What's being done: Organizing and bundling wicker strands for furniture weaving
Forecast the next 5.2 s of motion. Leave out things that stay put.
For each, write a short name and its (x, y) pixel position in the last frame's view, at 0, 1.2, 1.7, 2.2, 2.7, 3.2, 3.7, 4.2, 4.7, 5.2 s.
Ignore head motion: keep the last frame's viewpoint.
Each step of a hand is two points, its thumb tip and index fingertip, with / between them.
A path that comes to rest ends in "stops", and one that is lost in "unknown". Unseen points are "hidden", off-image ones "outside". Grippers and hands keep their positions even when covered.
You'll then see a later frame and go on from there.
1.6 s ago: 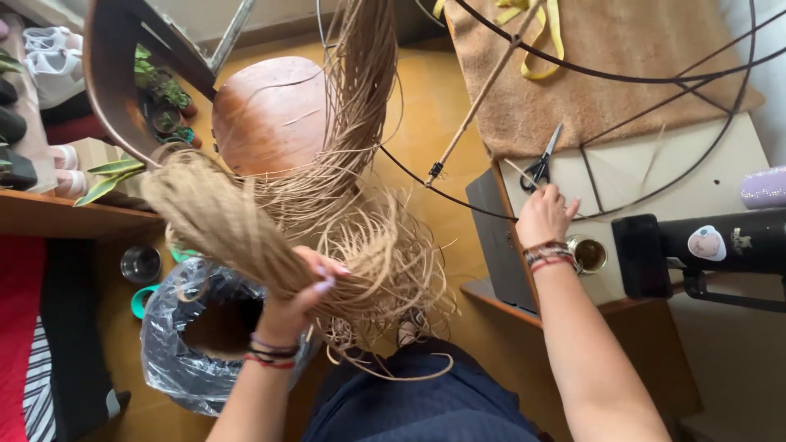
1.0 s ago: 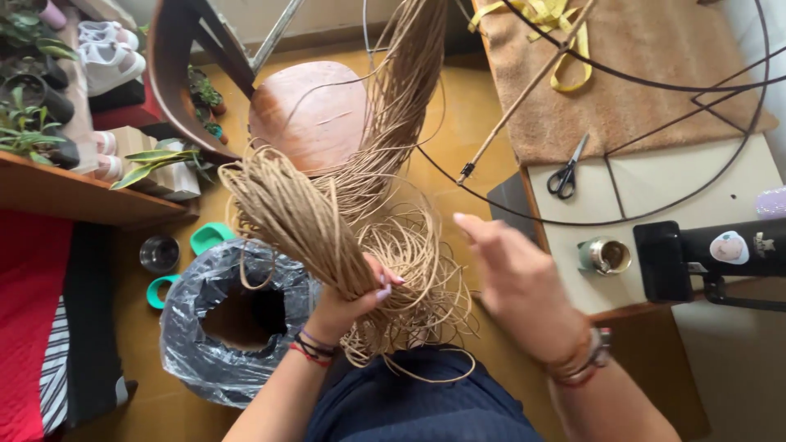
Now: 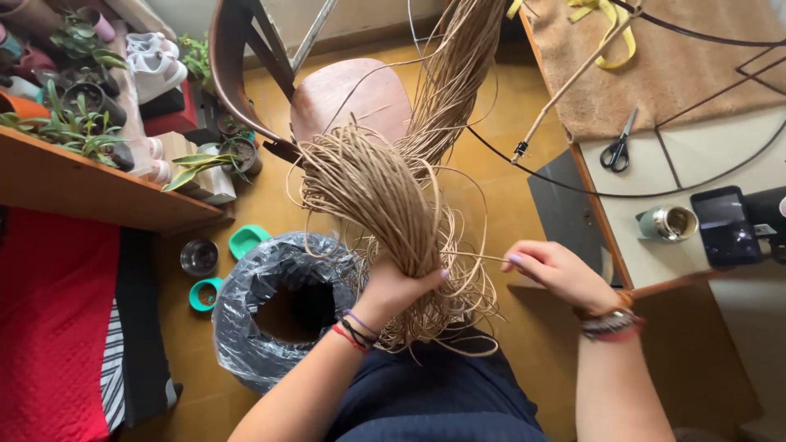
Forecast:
bundle of tan wicker strands: (387, 209) (366, 252) (383, 233) (415, 235) (444, 227) (432, 248) (439, 247) (440, 245) (461, 267) (436, 252)
short wicker tying strand: (481, 257) (398, 292) (457, 257) (483, 272) (512, 287) (500, 284) (506, 311) (518, 308) (502, 290) (478, 321)
left hand: (450, 271)/(432, 253) (379, 319)/(375, 333) (444, 307)/(433, 294) (517, 276)/(519, 275) (521, 273)/(519, 276) (512, 261)/(515, 249) (514, 317)/(487, 321) (525, 256)/(515, 273) (507, 200)/(512, 211) (493, 278)/(508, 297)
right hand: (508, 253)/(506, 268) (408, 285)/(402, 294) (464, 262)/(469, 274) (492, 305)/(488, 305) (519, 307)/(520, 288) (505, 304)/(504, 301) (514, 314)/(505, 314) (540, 333)/(542, 321) (509, 360)/(496, 364) (480, 344)/(464, 355)

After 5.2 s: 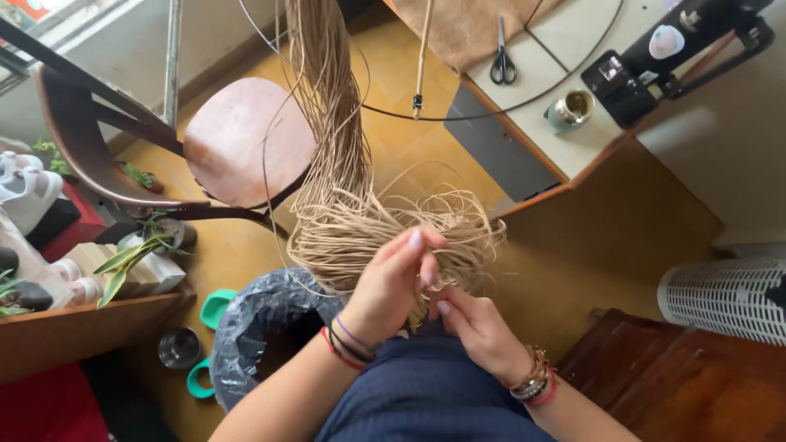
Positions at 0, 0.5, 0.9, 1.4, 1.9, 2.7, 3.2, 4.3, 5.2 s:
bundle of tan wicker strands: (362, 239) (353, 250) (346, 244) (359, 236) (357, 231) (367, 245) (405, 233) (351, 210) (357, 167)
short wicker tying strand: (430, 282) (434, 277) (428, 264) (463, 237) (453, 252) (486, 246) (449, 228) (451, 219) (412, 156)
left hand: (421, 238)/(442, 248) (438, 318)/(431, 292) (423, 292)/(424, 289) (459, 219)/(458, 235) (459, 230)/(452, 215) (463, 183)/(463, 219) (440, 109)/(430, 148) (459, 125)/(428, 165) (399, 281)/(399, 273)
right hand: (444, 302)/(436, 318) (444, 251)/(443, 266) (432, 254)/(425, 272) (467, 243)/(466, 237) (463, 258)/(459, 258) (497, 250)/(496, 245) (480, 274)/(461, 270) (473, 269)/(479, 257) (419, 197)/(431, 163)

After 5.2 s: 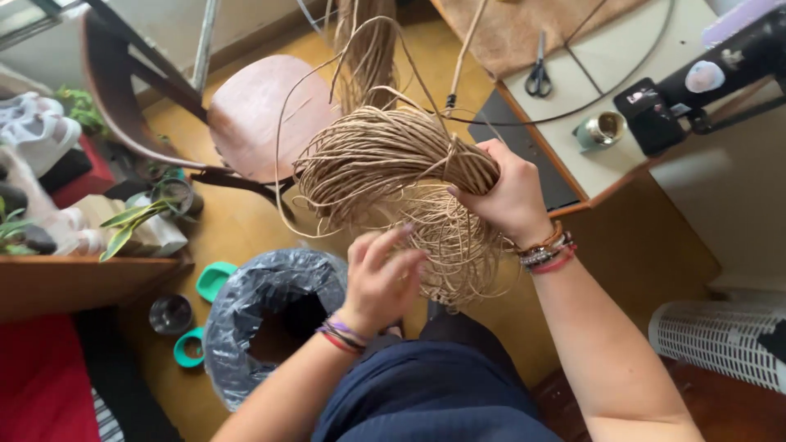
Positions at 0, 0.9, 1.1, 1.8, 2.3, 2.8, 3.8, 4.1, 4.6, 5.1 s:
bundle of tan wicker strands: (393, 153) (397, 217) (419, 204) (400, 160) (367, 150) (387, 193) (371, 226) (349, 233) (351, 223) (348, 221)
short wicker tying strand: (450, 150) (432, 217) (457, 194) hidden hidden hidden hidden hidden hidden hidden
left hand: (422, 269)/(423, 261) (450, 218)/(464, 195) (471, 199)/(484, 174) (352, 144)/(386, 113) (307, 133)/(347, 104) (332, 169)/(381, 150) (347, 231)/(394, 239) (306, 236)/(357, 248) (313, 239)/(362, 244) (327, 220)/(370, 218)
right hand: (450, 191)/(466, 159) (531, 265)/(526, 262) (489, 316)/(488, 276) (632, 268)/(624, 271) (575, 288)/(571, 284) (517, 294)/(514, 284) (460, 264)/(453, 243) (486, 275)/(496, 264) (501, 282)/(494, 273) (532, 272)/(504, 295)

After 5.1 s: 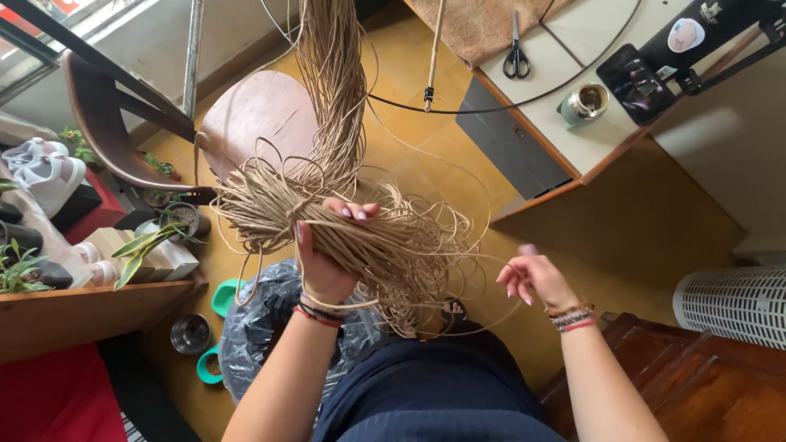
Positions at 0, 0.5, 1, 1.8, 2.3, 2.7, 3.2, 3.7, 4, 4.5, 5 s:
bundle of tan wicker strands: (319, 221) (326, 224) (314, 232) (310, 228) (334, 227) (340, 230) (338, 223) (339, 225) (334, 235) (321, 234) (327, 223)
left hand: (297, 222)/(342, 216) (285, 227)/(336, 218) (304, 249)/(341, 250) (340, 244)/(349, 228) (402, 263)/(394, 236) (406, 261)/(399, 229) (374, 242)/(389, 228) (368, 237)/(391, 226) (351, 247)/(378, 238) (325, 235)/(350, 228) (354, 224)/(376, 221)
right hand: (524, 252)/(499, 279) (455, 240)/(462, 243) (545, 211)/(530, 205) (571, 188)/(559, 191) (500, 222)/(496, 212) (509, 234)/(516, 208) (504, 242)/(521, 210) (419, 266)/(422, 261) (426, 286)/(428, 282) (521, 282)/(524, 277) (404, 266)/(401, 262)

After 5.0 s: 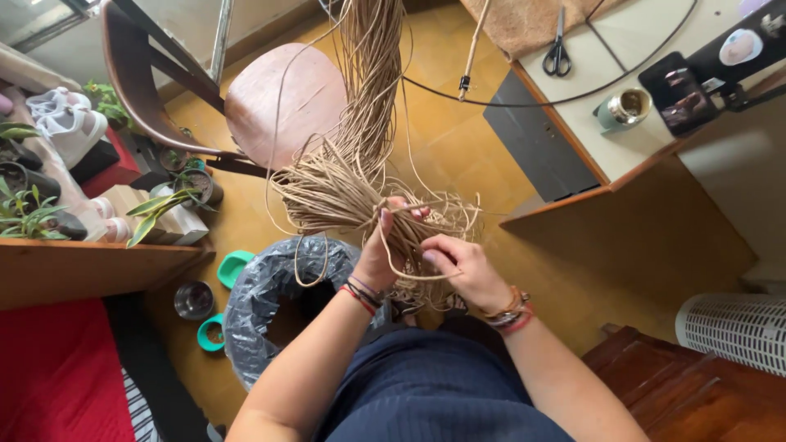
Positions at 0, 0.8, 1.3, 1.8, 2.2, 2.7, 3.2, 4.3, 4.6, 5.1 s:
bundle of tan wicker strands: (356, 203) (351, 203) (356, 210) (375, 190) (388, 181) (398, 192) (393, 196) (394, 188) (399, 187) (402, 173)
left hand: (384, 206)/(405, 205) (375, 215)/(392, 214) (380, 214)/(395, 214) (389, 173)/(410, 174) (429, 198)/(438, 205) (463, 262)/(457, 261) (468, 282)/(462, 243) (450, 211)/(465, 204) (455, 211)/(468, 202) (438, 176)/(454, 168)
right hand: (428, 254)/(425, 249) (516, 288)/(514, 295) (431, 308)/(448, 306) (448, 259)/(447, 250) (572, 237)/(552, 224) (536, 190)/(521, 193) (438, 209)/(449, 210) (450, 244)/(460, 238) (461, 243)/(470, 239) (530, 276)/(537, 273)

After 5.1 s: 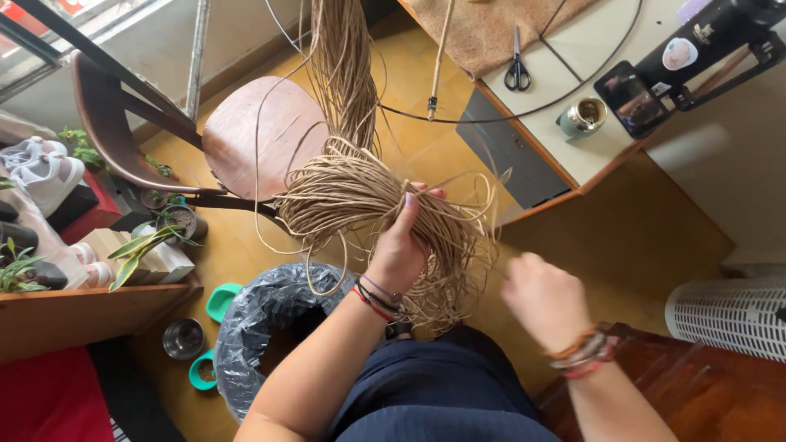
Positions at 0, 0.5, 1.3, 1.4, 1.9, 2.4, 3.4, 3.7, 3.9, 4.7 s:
bundle of tan wicker strands: (375, 196) (380, 201) (380, 216) (383, 214) (377, 212) (372, 217) (368, 233) (372, 252) (368, 257) (383, 259)
left hand: (410, 197)/(425, 188) (417, 201)/(428, 189) (419, 221)/(428, 209) (424, 225)/(431, 211) (425, 233)/(431, 219) (419, 234)/(426, 221) (412, 256)/(419, 241) (422, 306)/(422, 283) (420, 320)/(420, 295) (448, 296)/(438, 279)
right hand: (510, 285)/(516, 281) (451, 250)/(460, 243) (461, 288)/(466, 281) (445, 267)/(448, 283) (449, 273)/(451, 289) (457, 287)/(460, 297) (464, 280)/(459, 279) (469, 221)/(466, 203) (412, 223)/(420, 170) (489, 339)/(475, 345)

